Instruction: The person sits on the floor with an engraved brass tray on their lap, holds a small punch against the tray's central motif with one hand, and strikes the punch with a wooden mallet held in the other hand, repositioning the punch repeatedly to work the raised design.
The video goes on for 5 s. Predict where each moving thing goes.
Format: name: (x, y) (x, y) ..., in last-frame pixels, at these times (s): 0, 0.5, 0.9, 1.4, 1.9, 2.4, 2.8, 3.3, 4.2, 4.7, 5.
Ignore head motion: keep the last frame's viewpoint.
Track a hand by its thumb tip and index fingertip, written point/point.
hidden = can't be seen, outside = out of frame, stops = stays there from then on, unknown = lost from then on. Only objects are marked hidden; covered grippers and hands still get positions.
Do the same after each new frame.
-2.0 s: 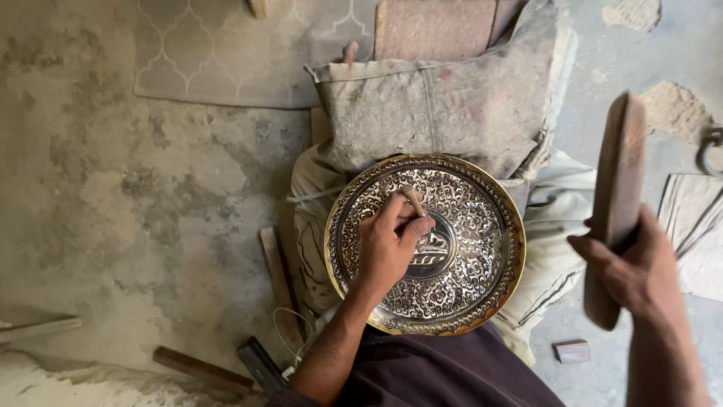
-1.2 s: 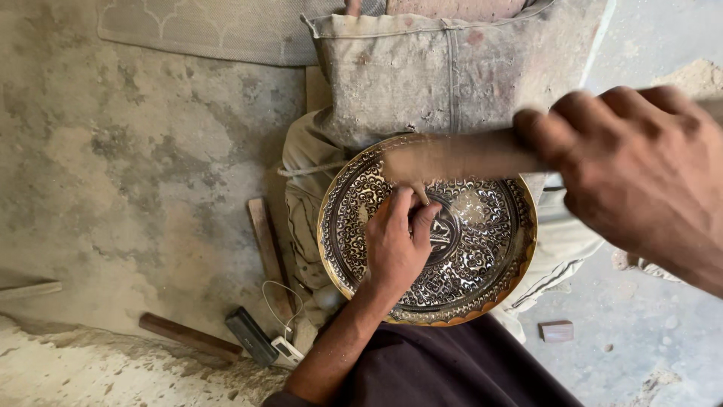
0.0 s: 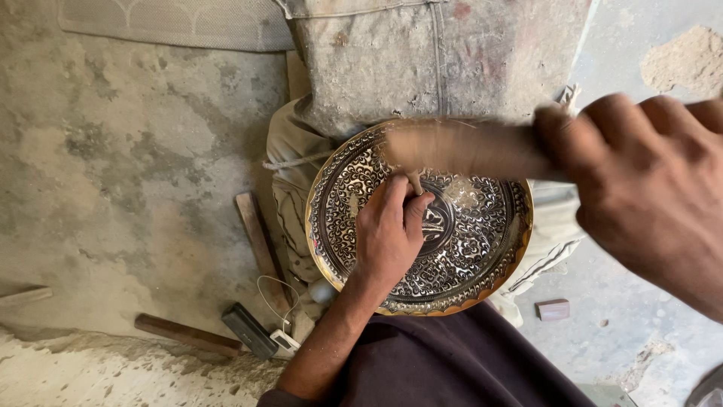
wooden mallet bar: (548, 153) (543, 157) (544, 158) (555, 158) (560, 149) (576, 166) (639, 122) (593, 136) (576, 144) (581, 136) (614, 122)
small punch: (416, 184) (417, 191) (419, 186) (423, 181) (429, 174) (420, 162) (440, 171) stops
left hand: (431, 194)/(416, 174) (432, 194)/(418, 181) (431, 194)/(417, 182) (432, 192)/(421, 167) (428, 191)/(428, 159) (434, 180)/(425, 157) (442, 191)/(441, 160) stops
right hand: (582, 152)/(557, 105) (583, 165)/(561, 122) (589, 158)/(575, 119) (610, 163)/(581, 126) (610, 164)/(580, 132) (603, 181)/(598, 132) (585, 162)/(606, 121) (583, 156)/(595, 118) (592, 153)/(595, 115) (589, 160)/(589, 112) (579, 163)/(592, 112)

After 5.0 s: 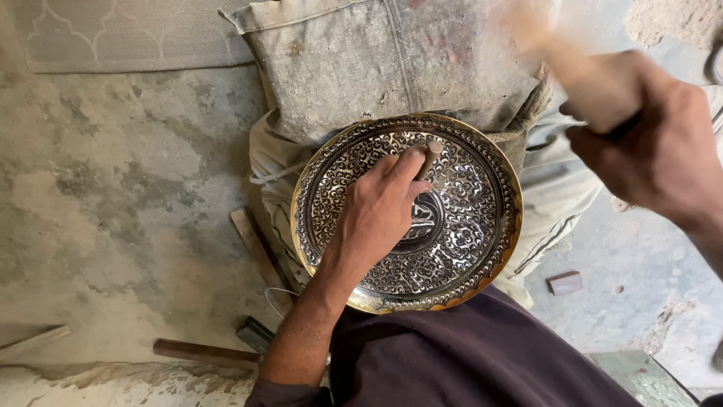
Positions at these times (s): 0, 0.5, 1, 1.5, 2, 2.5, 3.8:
wooden mallet bar: (599, 90) (578, 101) (555, 114) (559, 126) (630, 86) (560, 103) (547, 137)
small punch: (428, 163) (424, 161) (420, 163) (418, 166) (413, 162) stops
left hand: (429, 184)/(427, 151) (425, 183)/(424, 146) (424, 183)/(421, 149) (424, 179)/(417, 158) (421, 178)/(413, 155) (419, 180)/(411, 150) (415, 181)/(408, 156)
right hand: (569, 137)/(575, 83) (573, 129)/(572, 77) (584, 125)/(567, 81) (600, 129)/(577, 98) (571, 130)/(616, 55) (568, 134)/(576, 67) (570, 154)/(567, 106)

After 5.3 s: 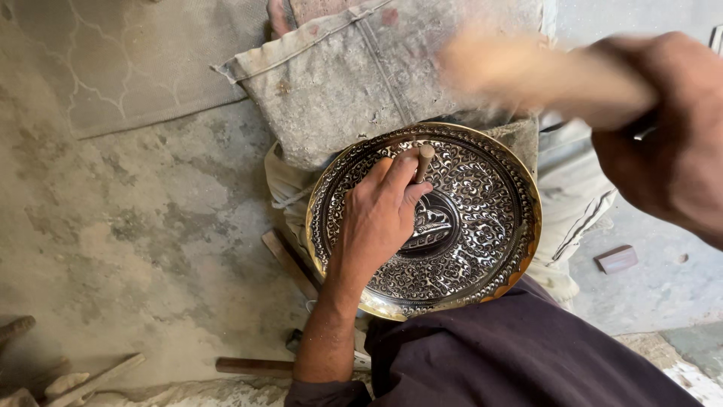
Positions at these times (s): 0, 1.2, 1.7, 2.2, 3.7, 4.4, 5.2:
wooden mallet bar: (587, 86) (549, 130) (585, 108) (542, 113) (590, 201) (589, 184) (657, 134)
small punch: (423, 166) (422, 174) (386, 159) (411, 163) hidden (307, 248) (393, 197)
engraved brass tray: (424, 220) (424, 220) (424, 220) (424, 220) (424, 220) (426, 200) (446, 213)
left hand: (428, 185)/(422, 149) (426, 187)/(420, 151) (406, 174)/(390, 161) (419, 182)/(408, 149) outside (334, 260)/(314, 245) (412, 203)/(394, 184)
right hand: (577, 118)/(580, 67) (600, 124)/(570, 96) (613, 119)/(596, 68) (588, 122)/(564, 74) (554, 209)/(573, 176) (556, 194)/(574, 167) (604, 196)/(635, 147)

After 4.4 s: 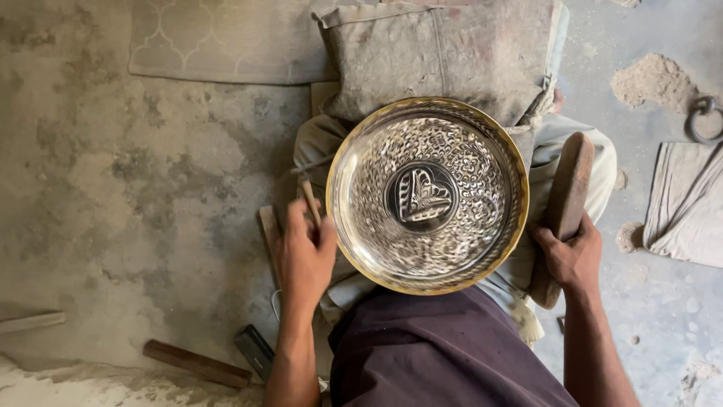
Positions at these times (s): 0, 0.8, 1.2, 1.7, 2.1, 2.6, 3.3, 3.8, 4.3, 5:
wooden mallet bar: (563, 219) (619, 175) (533, 110) (572, 148) (585, 172) (591, 128) (565, 191) (549, 175) (564, 193) (577, 157)
small punch: (312, 203) (407, 170) (406, 165) (436, 174) (443, 181) (427, 169) (449, 187) (433, 169) (447, 185) (429, 175)
engraved brass tray: (427, 196) (442, 201) (439, 192) stops
left hand: (332, 221)/(318, 205) (422, 177)/(410, 160) (419, 175)/(407, 162) (430, 188)/(435, 168) (423, 185)/(447, 173) (429, 184)/(429, 157) (432, 187)/(453, 178) (433, 184)/(436, 158) (428, 192)/(449, 176) (431, 189)/(431, 167)
right hand: (535, 221)/(552, 206) (575, 218)/(602, 186) (531, 147)/(547, 89) (572, 191)/(574, 141) (568, 206)/(585, 157) (551, 179)/(580, 122) (577, 223)/(586, 180) (585, 191)/(582, 160) (573, 213)/(585, 166) (573, 188)/(587, 133)

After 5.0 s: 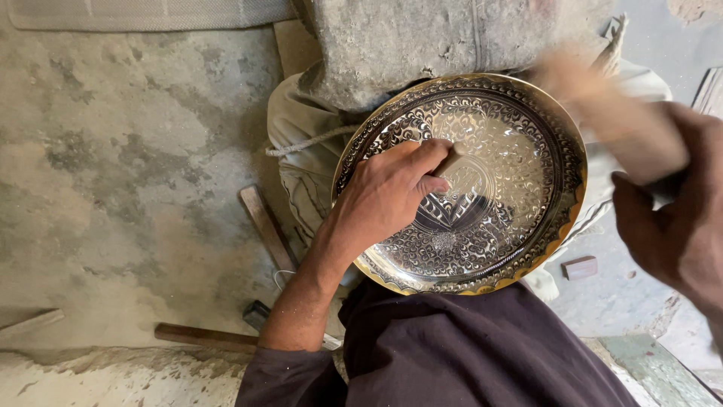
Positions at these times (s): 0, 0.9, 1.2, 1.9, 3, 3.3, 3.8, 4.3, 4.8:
wooden mallet bar: (638, 138) (634, 154) (674, 122) (647, 161) (623, 163) (642, 169) (601, 158) (594, 189) (597, 177)
small punch: (445, 164) (434, 162) (433, 164) (461, 177) (459, 174) (463, 181) (447, 172) (463, 180) (455, 172)
left hand: (447, 180)/(447, 154) (445, 182)/(434, 154) (443, 183)/(436, 150) (433, 179)/(470, 165) (440, 185)/(463, 160) (436, 181)/(472, 171) (448, 186)/(455, 157) (442, 184)/(466, 172) (450, 191)/(456, 163)
right hand: (626, 174)/(659, 107) (661, 188)/(667, 132) (622, 164)/(655, 102) (618, 207)/(645, 163) (621, 197)/(655, 140) (613, 205)/(627, 161) (629, 185)/(629, 146) (625, 206)/(636, 153) (629, 199)/(649, 143)

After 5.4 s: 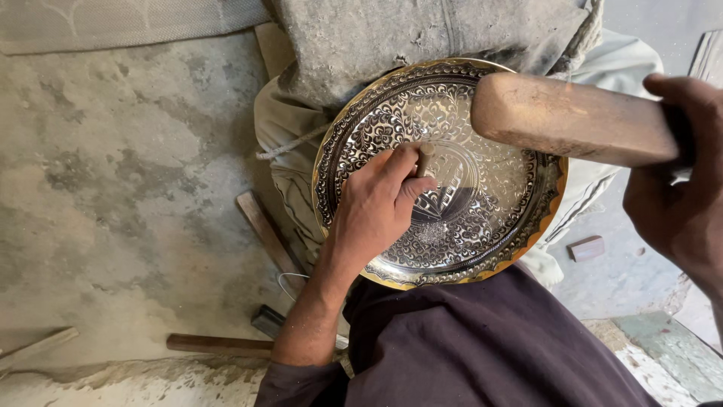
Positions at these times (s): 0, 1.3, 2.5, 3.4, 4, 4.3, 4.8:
wooden mallet bar: (621, 127) (574, 161) (580, 157) (596, 161) (558, 151) (583, 157) (577, 159)
small punch: (421, 164) (435, 173) (428, 170) (436, 176) (422, 175) (432, 176) (417, 172)
left hand: (435, 178)/(428, 147) (438, 187)/(433, 165) (435, 187)/(436, 154) (436, 193)/(440, 162) (434, 189)/(425, 164) (438, 193)/(433, 168) (433, 185)/(420, 168)
right hand: (649, 145)/(663, 89) (626, 180)/(605, 132) (617, 169)/(607, 123) (590, 187)/(607, 132) (614, 170)/(595, 116) (596, 175)/(607, 119) (635, 172)/(612, 123)

